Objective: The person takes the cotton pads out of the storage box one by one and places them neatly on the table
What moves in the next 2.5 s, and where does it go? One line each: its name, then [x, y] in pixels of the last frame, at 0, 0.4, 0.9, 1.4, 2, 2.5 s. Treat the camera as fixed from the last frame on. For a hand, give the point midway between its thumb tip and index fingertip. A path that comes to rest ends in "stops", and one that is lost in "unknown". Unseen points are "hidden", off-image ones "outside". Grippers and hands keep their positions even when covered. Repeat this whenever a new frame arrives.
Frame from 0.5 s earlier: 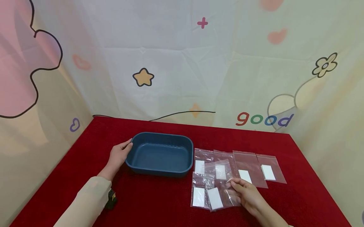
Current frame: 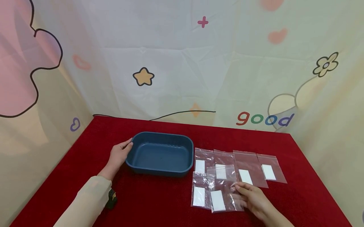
clear zip bag with white cotton pad: [225, 188] [228, 193] [231, 196] stops
right hand: [232, 182] [235, 186] [239, 188] stops

